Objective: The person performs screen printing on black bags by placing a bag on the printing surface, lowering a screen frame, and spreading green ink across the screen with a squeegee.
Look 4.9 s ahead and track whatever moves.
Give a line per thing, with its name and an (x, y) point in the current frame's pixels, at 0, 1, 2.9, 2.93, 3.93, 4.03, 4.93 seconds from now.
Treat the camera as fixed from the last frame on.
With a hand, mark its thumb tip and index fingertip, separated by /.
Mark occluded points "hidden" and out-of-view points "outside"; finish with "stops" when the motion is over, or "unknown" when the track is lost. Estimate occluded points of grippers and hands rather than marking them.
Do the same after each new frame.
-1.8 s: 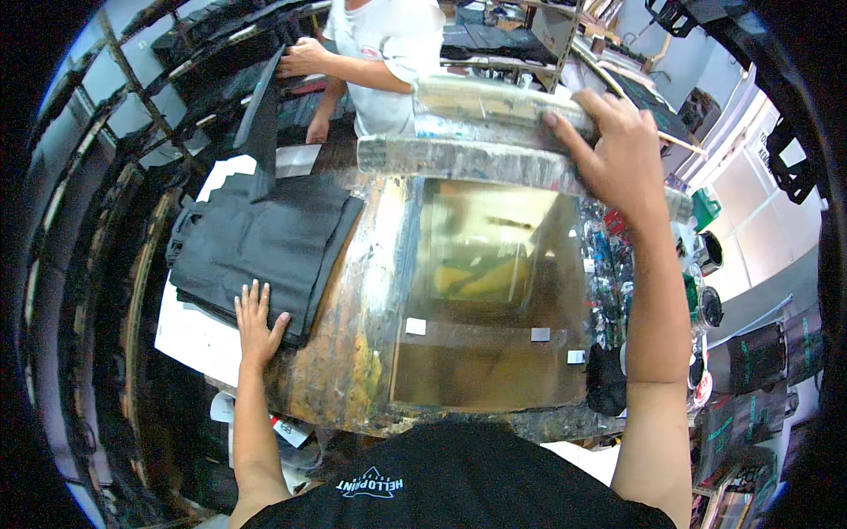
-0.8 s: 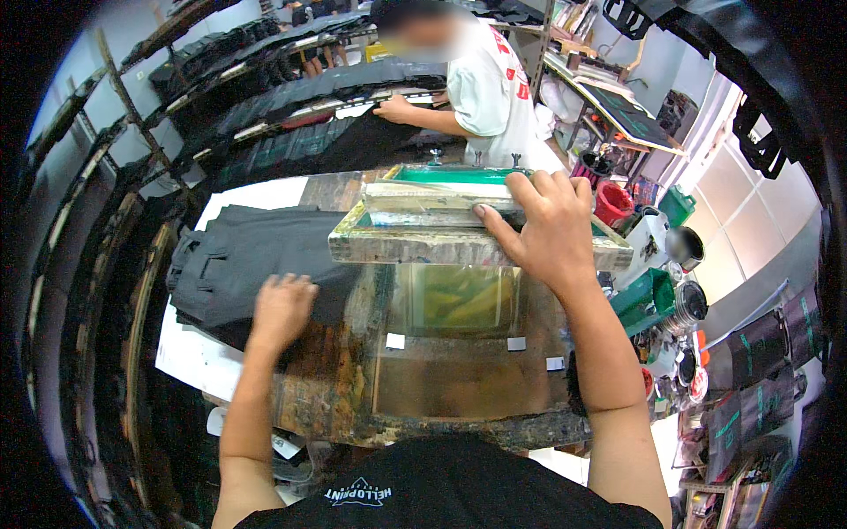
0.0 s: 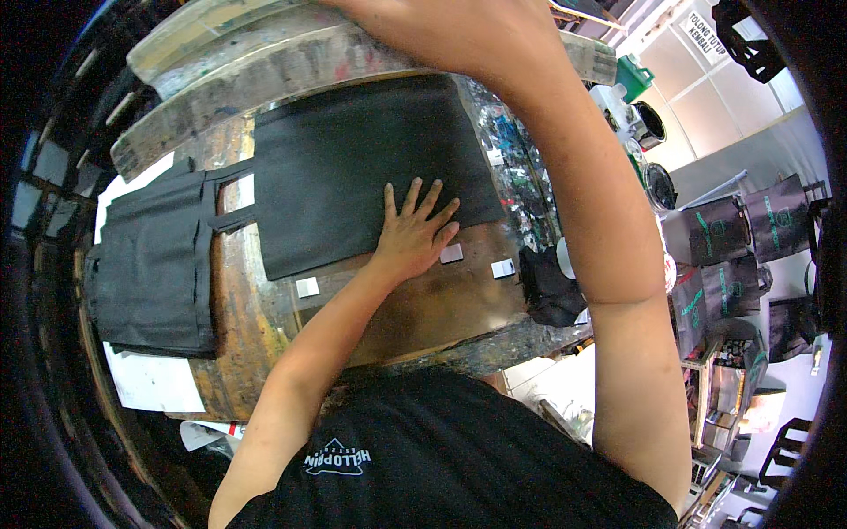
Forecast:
wooden screen frame with green mesh: (344, 73) (344, 182) (373, 174) (373, 174) (373, 174) (373, 174) (375, 161)
wooden squeegee: (271, 24) (328, 175) (344, 82) (344, 80) (381, 248) (381, 255) (367, 253)
black tote bag: (371, 172) (242, 229) stops
left hand: (452, 228)/(455, 201) (281, 258)/(251, 226) (336, 103)/(306, 70) (339, 97)/(310, 70) (379, 258)/(337, 257) (381, 267)/(339, 262) (306, 309)/(270, 280)
right hand: outside (392, 176)/(398, 124) (378, 78)/(369, 64) (378, 78)/(369, 65) (424, 240)/(412, 228) (426, 247)/(412, 235) (410, 259)/(390, 229)

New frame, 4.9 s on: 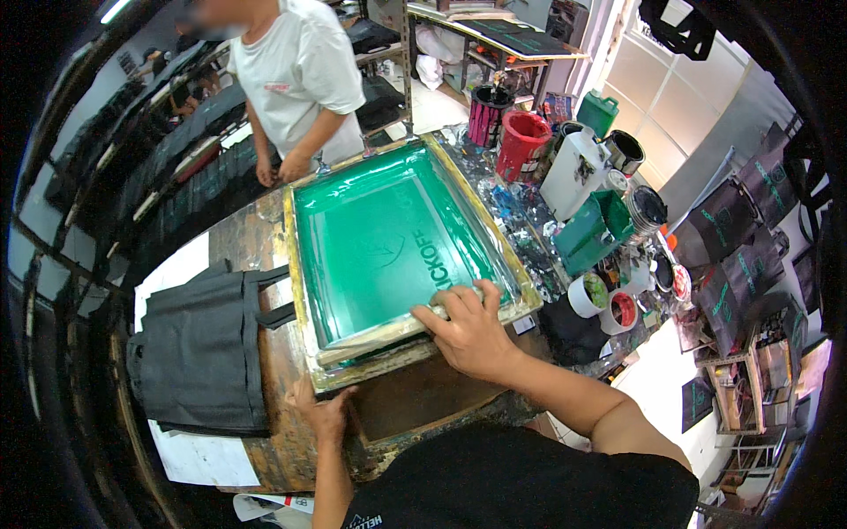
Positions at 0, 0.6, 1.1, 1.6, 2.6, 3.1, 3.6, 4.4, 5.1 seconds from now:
wooden screen frame with green mesh: (394, 251) (373, 219) (355, 189) (357, 187) (369, 219) (366, 217) (355, 220) (355, 226) (360, 228)
wooden squeegee: (401, 332) (326, 174) (310, 154) (312, 161) (324, 197) (330, 204) (329, 210) (331, 215) (331, 218)
black tote bag: (281, 311) (388, 284) (380, 270) (265, 301) (163, 202) (163, 202) (163, 202) hidden hidden
left hand: (352, 387)/(316, 365) (328, 344)/(290, 322) (268, 297)/(261, 277) (154, 309)/(149, 293) (387, 362)/(379, 351) (398, 367)/(385, 356) stops
right hand: (439, 331)/(417, 309) (331, 182)/(362, 137) (325, 149)/(359, 109) (326, 157)/(361, 113) (357, 194)/(385, 148) (355, 201)/(387, 152) (360, 209)/(393, 166) (362, 214)/(393, 172) (358, 217)/(395, 177)

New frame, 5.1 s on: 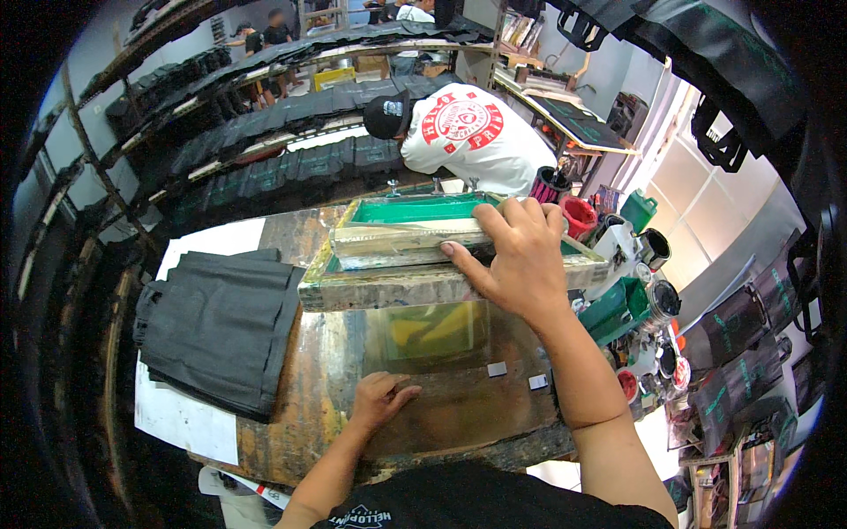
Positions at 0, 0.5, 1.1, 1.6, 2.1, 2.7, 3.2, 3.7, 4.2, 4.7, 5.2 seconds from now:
wooden screen frame with green mesh: (437, 259) (441, 265) (438, 265) (447, 271) (458, 257) (451, 270) (445, 276) (447, 267) (447, 257) (457, 261) (456, 263)
wooden squeegee: (426, 242) (426, 251) (423, 250) (425, 249) (420, 233) (425, 237) (419, 235) (423, 227) stops
left hand: (416, 390)/(406, 379) (415, 390)/(405, 379) (416, 389)/(405, 379) (463, 417)/(462, 384) (590, 222)/(603, 184) (594, 212)/(599, 197) (617, 246)/(605, 223) (474, 448)/(437, 446) (365, 454)/(345, 463) stops
right hand: (450, 248)/(485, 226) (454, 257)/(482, 225) (452, 255)/(483, 225) (449, 253)/(481, 226) (445, 248)/(462, 214) (440, 242)/(471, 214) (435, 247)/(464, 220) (439, 233)/(471, 208) (444, 222)/(478, 197) stops

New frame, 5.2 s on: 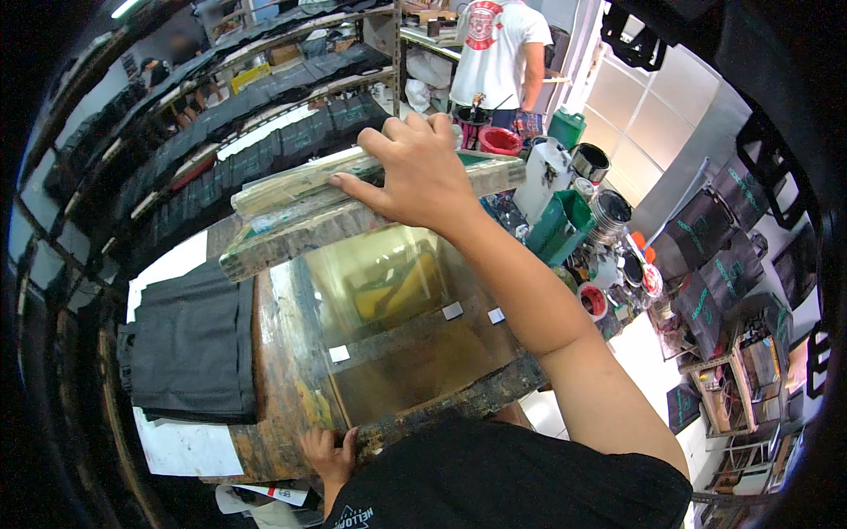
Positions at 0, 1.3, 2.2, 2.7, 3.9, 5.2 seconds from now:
wooden screen frame with green mesh: (364, 212) (375, 189) (343, 190) stops
wooden squeegee: (324, 183) (321, 168) stops
right hand: (340, 182)/(374, 149) (324, 164)/(357, 139) (341, 160)/(371, 133) (339, 161)/(371, 136) stops

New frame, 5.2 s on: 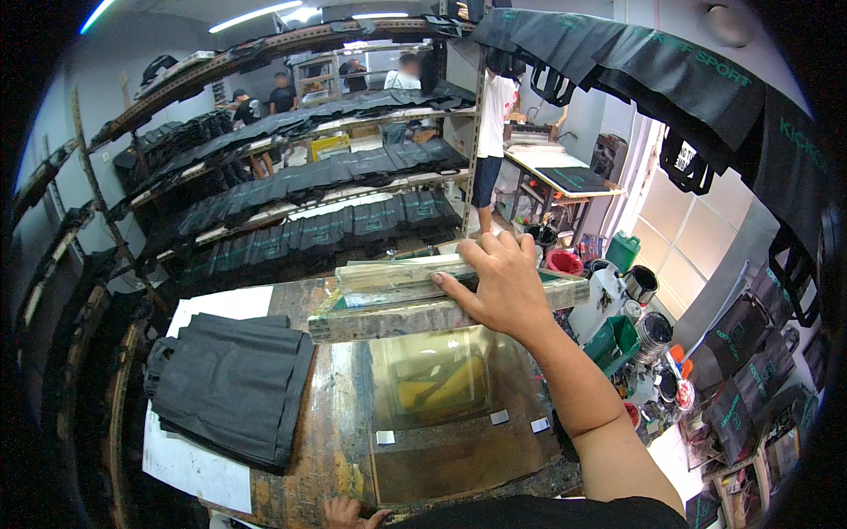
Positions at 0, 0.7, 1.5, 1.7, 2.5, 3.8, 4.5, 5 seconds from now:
left hand: (385, 507)/(358, 510) (385, 507)/(358, 509) (386, 507)/(358, 513) (384, 510)/(355, 512) (381, 512)/(354, 510) (371, 511)/(344, 510) (367, 511)/(341, 508) (374, 506)/(347, 503)

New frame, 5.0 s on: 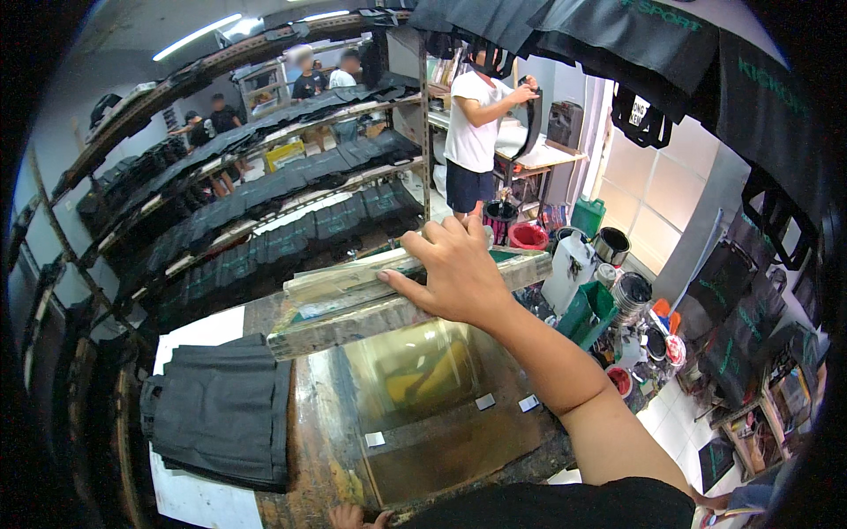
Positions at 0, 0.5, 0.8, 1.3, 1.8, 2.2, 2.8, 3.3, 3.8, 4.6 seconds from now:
wooden screen frame with green mesh: (408, 304) (399, 303) (393, 299) (390, 298) (399, 278) (396, 278) (393, 263) (392, 268) (401, 284) (410, 349)
wooden squeegee: (371, 279) (364, 280) (367, 266) (360, 268) (368, 252) (366, 249) (354, 228) (354, 231) (369, 254) (427, 378)
black tote bag: (221, 413) (221, 413) (221, 413) (222, 413) (234, 399) (359, 370) (401, 354) (418, 356) stops
left hand: (382, 507)/(355, 509) (381, 511)/(354, 513) (387, 510)/(361, 513) (276, 438)/(260, 437) (280, 403)/(274, 399) (440, 343)/(432, 346) (435, 398)/(415, 367) (463, 394)/(439, 363) (357, 362)/(310, 338) (398, 450)/(340, 425)
right hand: (389, 275)/(417, 250) (385, 274)/(412, 247) (386, 267)/(415, 242) (383, 265)/(412, 241) (377, 245)/(404, 221) (374, 243)/(401, 217) (364, 216)/(398, 202) (363, 217)/(403, 209) (380, 252)/(407, 225) (461, 386)/(448, 352)

